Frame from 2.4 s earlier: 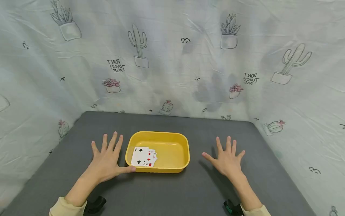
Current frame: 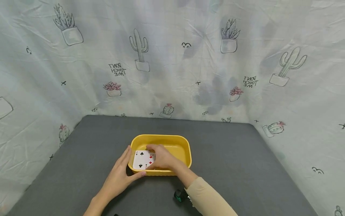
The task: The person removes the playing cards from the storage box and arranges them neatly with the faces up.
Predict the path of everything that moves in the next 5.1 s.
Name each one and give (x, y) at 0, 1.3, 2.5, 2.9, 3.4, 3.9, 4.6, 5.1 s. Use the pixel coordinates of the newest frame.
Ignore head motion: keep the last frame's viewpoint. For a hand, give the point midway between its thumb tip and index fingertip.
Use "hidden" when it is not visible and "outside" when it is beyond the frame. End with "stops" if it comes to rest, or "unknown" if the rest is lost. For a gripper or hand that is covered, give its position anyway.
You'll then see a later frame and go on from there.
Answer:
two of clubs playing card: (141, 160) (141, 160) (155, 144) (182, 146) (204, 149) (200, 161) (195, 163) (194, 163)
right hand: (143, 159) (142, 161) (157, 144) (186, 145) (208, 149) (203, 160) (197, 162) (196, 162)

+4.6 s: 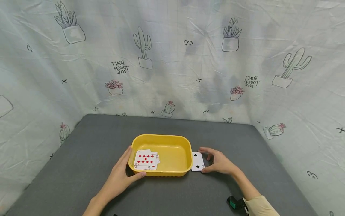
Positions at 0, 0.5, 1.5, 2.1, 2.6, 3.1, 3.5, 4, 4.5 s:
right hand: (199, 160) (198, 161) (159, 155) (148, 163) (153, 159) (150, 160) (146, 163) (146, 162) (148, 160)

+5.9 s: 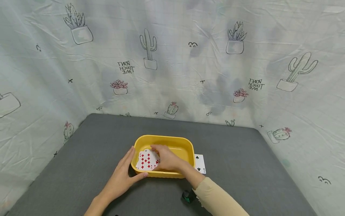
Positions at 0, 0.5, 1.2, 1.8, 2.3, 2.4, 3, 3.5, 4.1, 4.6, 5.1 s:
ten of diamonds playing card: (146, 161) (146, 160) (148, 154) (152, 151) (175, 145) (182, 146) (208, 155) (211, 162) stops
right hand: (147, 160) (146, 159) (148, 153) (153, 150) (177, 147) (184, 148) (211, 157) (215, 162) (214, 165) (211, 156) (168, 153)

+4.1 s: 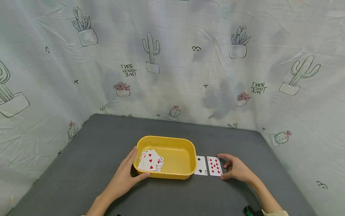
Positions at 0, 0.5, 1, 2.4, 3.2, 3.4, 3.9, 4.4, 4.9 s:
right hand: (218, 168) (215, 159) (172, 156) (151, 163) stops

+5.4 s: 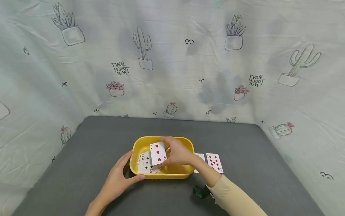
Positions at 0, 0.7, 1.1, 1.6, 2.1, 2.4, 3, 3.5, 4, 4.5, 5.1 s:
three of hearts playing card: (158, 152) (201, 144) (218, 146) (228, 152) (230, 161) stops
right hand: (159, 153) (203, 146) (221, 147) (231, 153) (233, 159) (232, 161) (232, 161) (200, 151) (151, 163) (150, 160) (149, 160)

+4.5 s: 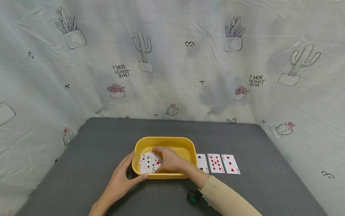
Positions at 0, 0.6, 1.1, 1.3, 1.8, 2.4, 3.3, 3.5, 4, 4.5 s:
three of clubs playing card: (148, 163) (147, 163) (147, 162) (148, 162) (152, 155) (174, 148) (235, 158) (244, 161) (247, 165) (247, 164)
right hand: (150, 163) (149, 163) (148, 161) (148, 160) (154, 154) (177, 148) (239, 160) (249, 162) (252, 164) (251, 164)

